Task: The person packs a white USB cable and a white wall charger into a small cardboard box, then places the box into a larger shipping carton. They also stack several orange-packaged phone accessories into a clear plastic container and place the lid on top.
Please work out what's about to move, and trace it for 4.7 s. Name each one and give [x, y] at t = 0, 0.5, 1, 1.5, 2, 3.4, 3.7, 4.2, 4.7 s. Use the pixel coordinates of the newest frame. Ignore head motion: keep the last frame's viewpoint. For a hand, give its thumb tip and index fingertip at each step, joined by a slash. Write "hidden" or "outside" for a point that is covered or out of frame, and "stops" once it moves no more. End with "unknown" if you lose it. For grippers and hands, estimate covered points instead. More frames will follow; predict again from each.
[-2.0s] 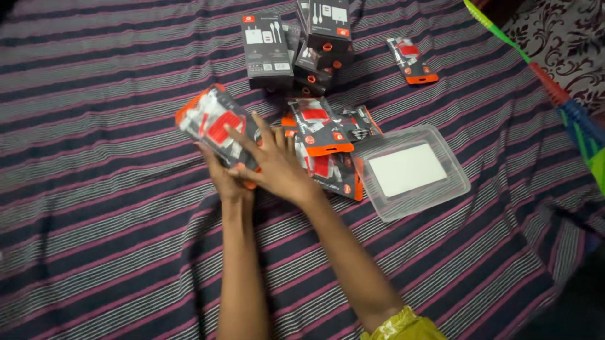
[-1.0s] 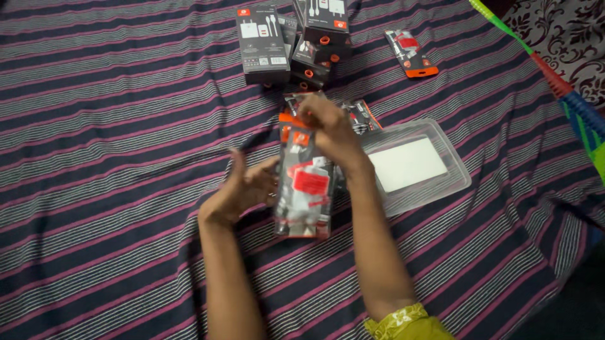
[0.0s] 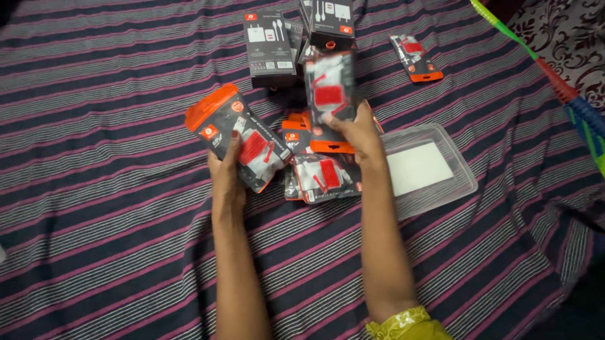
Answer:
stack of orange-topped cable packets: [238, 138] [248, 143] [230, 146] [212, 142] [225, 143] [282, 137] [277, 126] [424, 83] [433, 96]
orange-topped red cable packet: [331, 100] [299, 174] [235, 156] [214, 147] hidden hidden hidden hidden hidden
orange-topped red cable packet: [326, 176] [326, 176] [326, 176] [295, 147] [251, 128] hidden hidden hidden hidden
orange-topped red cable packet: [297, 156] [297, 156] [297, 156] [297, 156] [297, 156] [297, 156] [297, 156] [283, 144] [297, 148]
left hand: [235, 134]/[227, 125] [232, 131]/[233, 121] [230, 139]/[220, 125] [196, 135]/[195, 125] [215, 131]/[210, 121] [283, 157]/[265, 116] [266, 144]/[252, 113] [292, 148]/[254, 150] [291, 144]/[271, 130]
right hand: [324, 120]/[333, 104] [323, 155]/[306, 147] [306, 173]/[302, 111] [292, 166]/[268, 139] [251, 170]/[245, 164] [280, 161]/[294, 88] [273, 163]/[283, 108] [407, 105]/[412, 97] [423, 110]/[422, 103]

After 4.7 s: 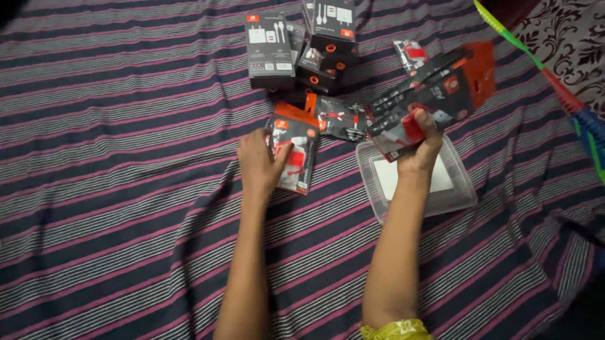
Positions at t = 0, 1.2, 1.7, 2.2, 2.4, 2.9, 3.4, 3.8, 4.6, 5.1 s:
stack of orange-topped cable packets: [433, 99] [275, 152] [260, 150] [252, 148] [249, 144] [257, 133] [273, 133] [202, 148] [137, 172] [138, 174]
orange-topped black accessory packet: [338, 117] [338, 117] [338, 117] [342, 108] [412, 44] [417, 67] [441, 73] [338, 135] [143, 142] [189, 134]
small orange-topped red cable packet: [411, 54] [411, 54] [411, 54] [411, 54] [411, 54] [411, 54] [448, 31] [299, 111] [190, 147] [208, 140]
left hand: [288, 145]/[268, 131] [232, 134]/[251, 128] [255, 143]/[249, 128] [255, 145]/[243, 125] [250, 141]/[245, 126] [258, 131]/[253, 120] [274, 131]/[266, 116] [203, 146]/[184, 128] [132, 174]/[129, 158] [136, 174]/[129, 155]
right hand: [422, 114]/[422, 107] [275, 163]/[288, 113] [298, 120]/[327, 86] [334, 121]/[345, 102] [407, 50]/[410, 53] [413, 70]/[429, 68] [445, 70]/[451, 70] [354, 115]/[362, 120] [230, 129]/[228, 119] [239, 118]/[239, 110]

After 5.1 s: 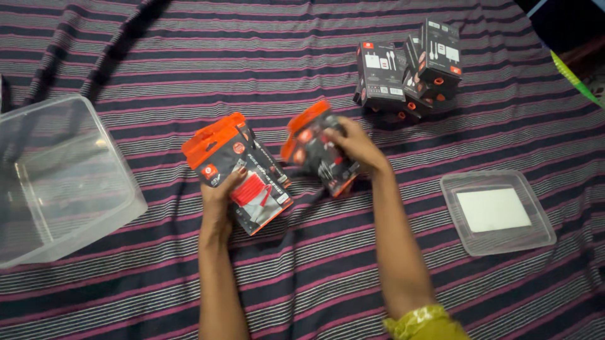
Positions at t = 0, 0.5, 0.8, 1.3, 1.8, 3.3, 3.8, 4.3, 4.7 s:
stack of orange-topped cable packets: [240, 174] [242, 174] [245, 172] [257, 176] [266, 157] [268, 158] [269, 151] [270, 150] [273, 148]
orange-topped black accessory packet: [324, 148] [308, 144] [286, 164] [270, 185] hidden hidden hidden hidden hidden
left hand: [242, 173]/[232, 155] [250, 172]/[226, 149] [238, 158]/[223, 145] [248, 170]/[218, 141] [279, 181]/[232, 124] [265, 186]/[225, 147] [281, 195]/[240, 142] [277, 187]/[245, 147] [285, 185]/[246, 146]
right hand: [325, 134]/[323, 127] [319, 128]/[319, 116] [292, 142]/[293, 129] [271, 178]/[282, 130] [278, 195]/[286, 121] [296, 158]/[296, 137] [277, 188]/[283, 134] [273, 184]/[280, 136] [279, 182]/[281, 139]

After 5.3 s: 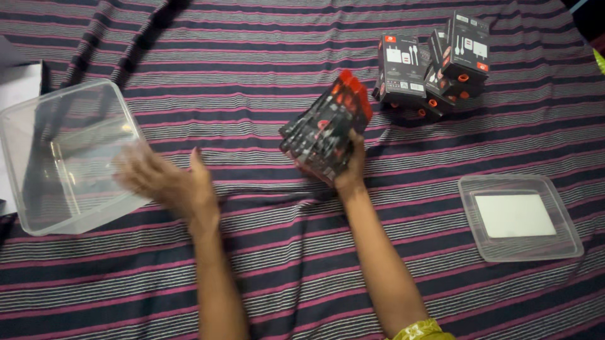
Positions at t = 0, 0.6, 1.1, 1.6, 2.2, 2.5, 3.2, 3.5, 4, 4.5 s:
stack of orange-topped cable packets: [328, 127] [403, 103] [398, 100] [318, 131] [307, 140] [305, 148] [299, 153] [287, 154] [284, 144] [285, 145]
clear plastic container: [78, 158] [229, 95] [312, 145] [305, 149] stops
left hand: [196, 149]/[137, 138] [236, 159]/[238, 150] [270, 191]/[275, 172] [295, 148]/[282, 121] [289, 140]/[269, 112] [282, 139]/[267, 115] [251, 145]/[245, 120] [250, 142]/[244, 122] [266, 140]/[251, 121] [274, 158]/[257, 127]
right hand: [354, 130]/[335, 122] [439, 123]/[418, 104] [445, 104]/[416, 89] [344, 131]/[333, 127] [324, 127]/[316, 127] [311, 142]/[305, 128] [310, 141]/[303, 141] [293, 139]/[285, 145] [290, 131]/[287, 137] [298, 131]/[322, 125]

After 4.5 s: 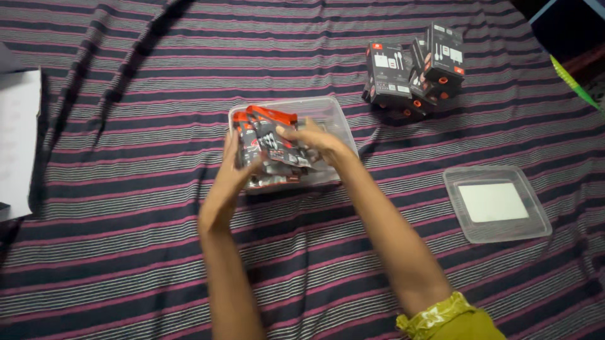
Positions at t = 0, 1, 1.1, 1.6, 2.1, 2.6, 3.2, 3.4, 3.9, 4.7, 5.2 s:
stack of orange-topped cable packets: [270, 144] [266, 138] [263, 137] [260, 138] [265, 138] [264, 135] [268, 136] [262, 138] [265, 138] [274, 137] [277, 137]
left hand: [261, 155]/[243, 127] [235, 158]/[236, 124] [236, 150]/[230, 124] [242, 137]/[223, 116] [259, 138]/[246, 117] [257, 140]/[237, 122] [255, 143]/[249, 125] [254, 140]/[240, 118] [266, 148]/[256, 132] [256, 150]/[252, 142] [269, 156]/[264, 141]
right hand: [282, 131]/[305, 126] [235, 139]/[262, 107] [238, 135]/[265, 102] [246, 147]/[261, 119] [276, 142]/[296, 106] [326, 133]/[322, 112] [270, 138]/[288, 121] [286, 136]/[302, 112] [313, 128]/[313, 119] [316, 129]/[324, 126] [275, 150]/[282, 122]

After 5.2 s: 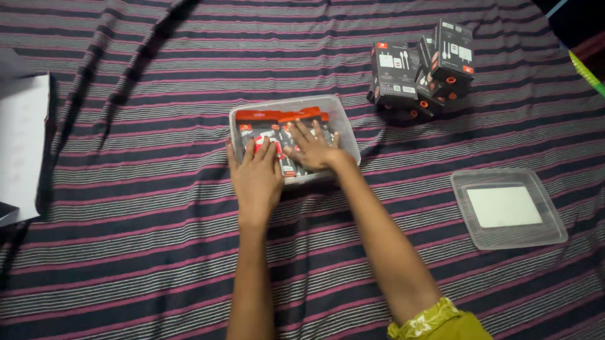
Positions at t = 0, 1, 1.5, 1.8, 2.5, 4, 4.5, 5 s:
stack of orange-topped cable packets: [284, 143] [317, 162] [317, 162] [317, 162] hidden hidden hidden hidden
clear plastic container: [294, 141] [294, 141] [294, 141] [294, 141] [294, 141] [294, 141] [298, 154] [297, 153]
clear plastic lid with KitKat label: [508, 208] [508, 213] [504, 160] [406, 141] [302, 149] [299, 149] [298, 145] [297, 143]
left hand: [276, 159]/[271, 144] [357, 200]/[345, 146] [389, 183]/[389, 154] [295, 151]/[279, 122] [254, 147]/[232, 147] [240, 96]/[236, 110] [240, 116]/[233, 126] [236, 116]/[231, 130]
right hand: [283, 152]/[289, 124] [428, 193]/[452, 184] [494, 161]/[496, 159] [448, 110]/[442, 104] [334, 120]/[348, 109] [311, 90]/[316, 107] [331, 103]/[335, 112] [331, 101]/[337, 113]

